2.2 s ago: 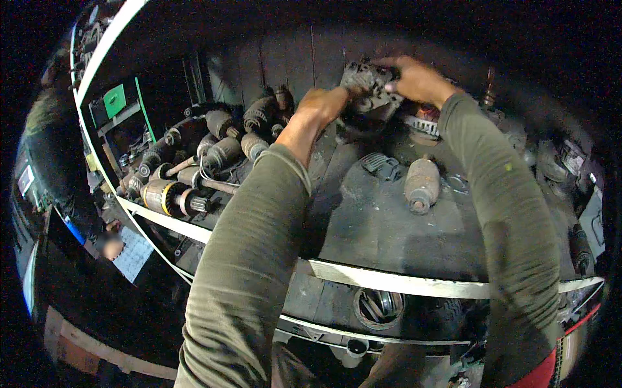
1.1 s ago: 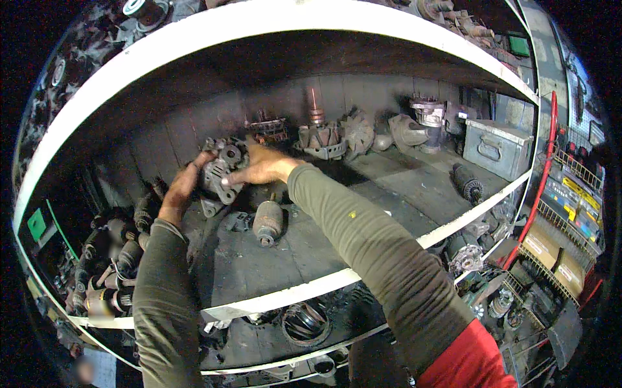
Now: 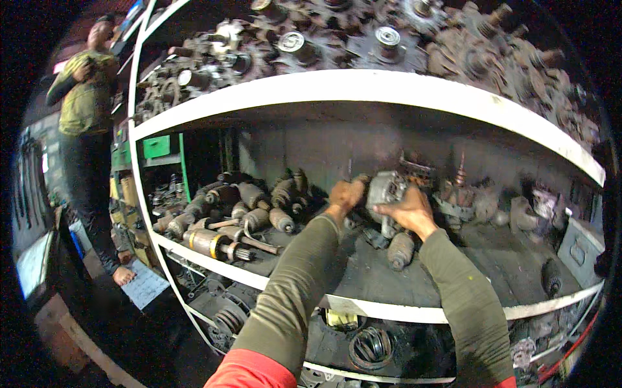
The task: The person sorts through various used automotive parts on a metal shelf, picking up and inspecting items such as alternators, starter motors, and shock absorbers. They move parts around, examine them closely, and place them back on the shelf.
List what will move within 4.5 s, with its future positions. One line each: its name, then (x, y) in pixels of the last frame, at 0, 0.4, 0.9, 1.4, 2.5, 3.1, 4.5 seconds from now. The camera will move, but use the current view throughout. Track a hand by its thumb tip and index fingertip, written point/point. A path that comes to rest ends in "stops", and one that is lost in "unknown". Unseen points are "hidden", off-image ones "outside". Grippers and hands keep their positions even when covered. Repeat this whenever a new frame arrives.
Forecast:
silver alternator: (385, 199) (391, 192) (485, 232) (526, 255) (518, 259) (541, 253) (557, 258)
dark armature with pinion: (552, 277) (552, 277) (552, 277) (556, 273) (549, 271) (591, 277) (422, 239)
left hand: (365, 177)/(348, 188) (376, 172)/(367, 179) (476, 198)/(462, 200) (525, 288)/(515, 227) (498, 285)/(519, 224) (523, 282)/(534, 224) (415, 202)/(419, 212)
right hand: (373, 210)/(387, 189) (381, 212)/(414, 180) (482, 265)/(525, 226) (554, 282)/(562, 260) (547, 284)/(558, 263) (589, 280)/(594, 280) (474, 249)/(476, 233)

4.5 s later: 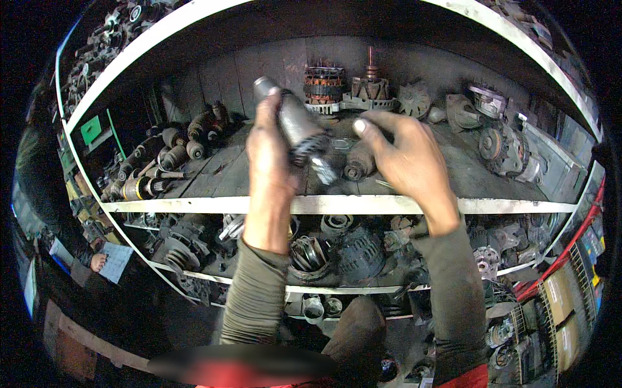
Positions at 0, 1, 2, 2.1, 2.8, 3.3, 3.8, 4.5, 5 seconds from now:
dark armature with pinion: (296, 126) (376, 163) (471, 155) (468, 146) (469, 157) (469, 165) stops
stubby brown armature: (361, 160) (530, 170) (507, 138) (498, 145) hidden hidden hidden hidden hidden
small metal end cover: (281, 146) (281, 146) (281, 146) (281, 146) (281, 146) (281, 146) (284, 144) (396, 167) hidden
left hand: (272, 90)/(292, 102) (382, 119)/(388, 121) (489, 144)/(478, 141) (484, 126)/(464, 115) (389, 138)/(373, 119) (228, 150)/(211, 124) (236, 151)/(222, 130) (244, 151)/(235, 136) (249, 151)/(242, 140)
right hand: (359, 126)/(372, 114) (549, 156)/(536, 146) (493, 148)/(506, 122) (490, 149)/(499, 126) (439, 150)/(436, 136) (350, 147)/(339, 125) (283, 139)/(286, 134) (398, 160)/(406, 125) (409, 339)/(416, 326)

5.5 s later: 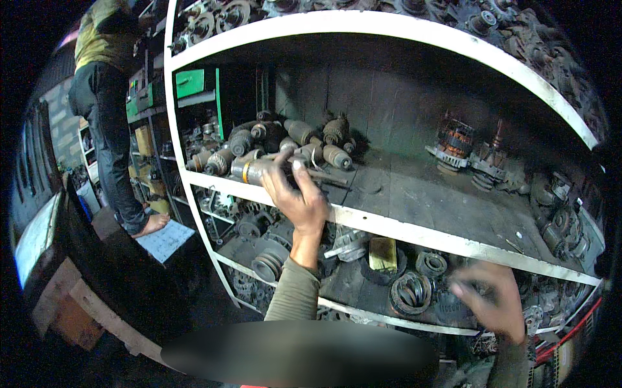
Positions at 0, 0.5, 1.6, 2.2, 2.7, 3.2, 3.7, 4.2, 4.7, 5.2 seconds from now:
yellow-banded armature: (255, 173) (255, 173) (255, 173) (270, 173) (267, 173) (365, 176) (511, 209) (525, 215) (520, 215) (520, 215)
left hand: (299, 161)/(292, 148) (298, 169)/(291, 151) (304, 183)/(299, 161) (233, 158)/(217, 153) (231, 160)/(222, 154) (230, 170)/(221, 159) (230, 170)/(221, 159) (234, 170)/(227, 157) (236, 174)/(234, 162) (235, 173)/(235, 163)
right hand: (459, 294)/(460, 286) (318, 155)/(321, 151) (437, 325)/(440, 305) (279, 191)/(300, 154) (290, 190)/(300, 176) (387, 188)/(382, 166) (523, 211)/(533, 196) (524, 218)/(525, 200) (303, 156)/(307, 129) (323, 143)/(334, 130)

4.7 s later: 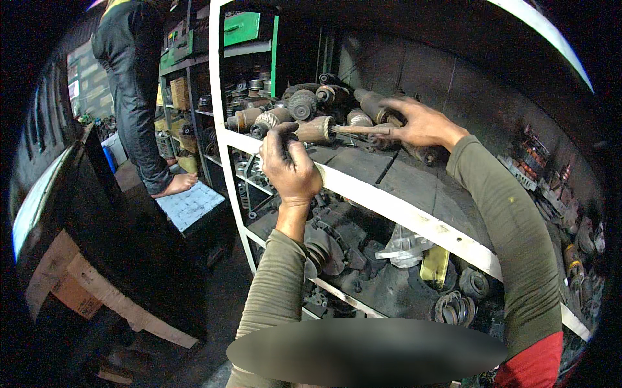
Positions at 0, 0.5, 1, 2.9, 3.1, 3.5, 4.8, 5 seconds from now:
tan armature: (423, 151) (423, 151) (417, 151) (579, 267) (585, 249) hidden hidden hidden
short grey-brown armature: (383, 138) (383, 138) (382, 136) (577, 265) hidden hidden hidden hidden
long grey armature: (372, 105) (372, 105) (372, 105) (372, 105) (372, 105) (372, 105) (554, 193) (583, 246)
left hand: (292, 142)/(292, 127) (292, 140)/(292, 128) (291, 141)/(293, 128) (270, 134)/(263, 120) (277, 139)/(272, 125) (291, 144)/(296, 134) (287, 140)/(285, 128) (273, 137)/(270, 126)
right hand: (379, 135)/(383, 104) (406, 126)/(415, 113) (372, 145)/(387, 118) (571, 258)/(581, 251) (574, 241)/(584, 229) (433, 138)/(443, 115) (540, 187)/(556, 171) (581, 224)/(596, 223)

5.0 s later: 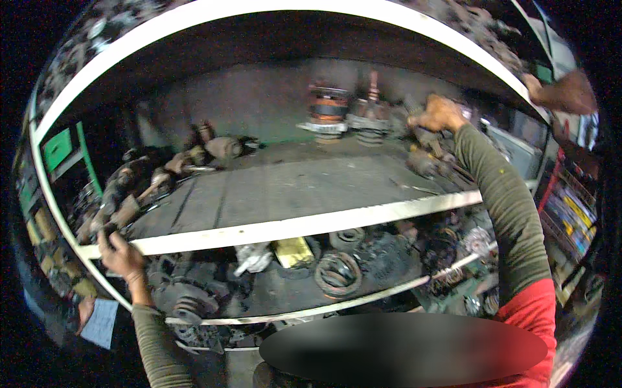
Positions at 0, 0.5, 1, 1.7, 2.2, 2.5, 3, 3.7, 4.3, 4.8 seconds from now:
long grey armature: (428, 136) (467, 136) hidden hidden hidden hidden hidden hidden hidden hidden
ribbed brown armature: (224, 147) (224, 147) (224, 147) (229, 150) (368, 107) (439, 112) (467, 136) hidden hidden hidden
left hand: (109, 234)/(105, 226) (112, 234)/(105, 226) (117, 235)/(119, 231) (117, 236)/(119, 233) (106, 235)/(100, 231) (103, 235)/(97, 229) (100, 239)/(96, 233) (118, 234)/(120, 232) stops
right hand: (412, 122)/(434, 108) (460, 131)/(463, 121) (319, 134)/(320, 118) (230, 160)/(237, 138) (378, 109)/(376, 103) (440, 127)/(448, 107) (461, 131)/(471, 130) (176, 175)/(178, 158) (176, 178)/(174, 173) (152, 201)/(149, 185)

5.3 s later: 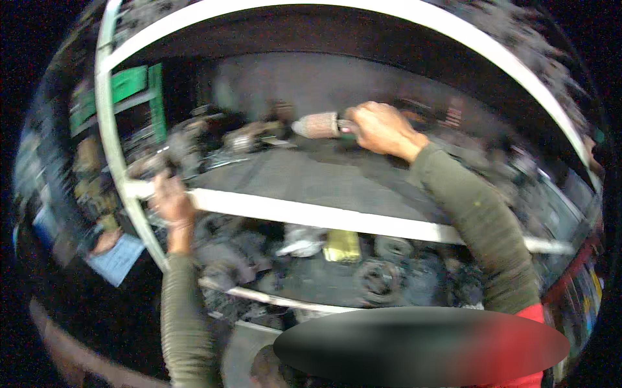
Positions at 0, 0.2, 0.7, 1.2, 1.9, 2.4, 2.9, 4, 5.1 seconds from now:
long-shaft rusty armature: (319, 125) (457, 130) (518, 182) hidden hidden hidden hidden hidden hidden
small pale armature: (238, 142) (238, 142) (238, 142) (239, 140) (229, 135) (227, 135) hidden (217, 133) (217, 133)
small steel wrenches: (225, 160) (225, 160) (225, 160) (225, 160) (225, 160) (225, 160) (225, 160) (224, 158) (228, 86)
left hand: (171, 179)/(167, 172) (162, 178)/(151, 168) (187, 161)/(175, 159) (188, 167)/(180, 160) (181, 157)/(172, 156) (176, 156)/(171, 156) (178, 153)/(175, 159) (172, 154)/(167, 153) (192, 160)/(178, 151)
right hand: (358, 130)/(357, 125) (475, 144)/(479, 141) (523, 181)/(522, 172) (251, 141)/(241, 134) (236, 147)/(234, 147) (244, 145)/(235, 141) (237, 146)/(233, 146) (231, 160)/(238, 152) (222, 89)/(234, 95)

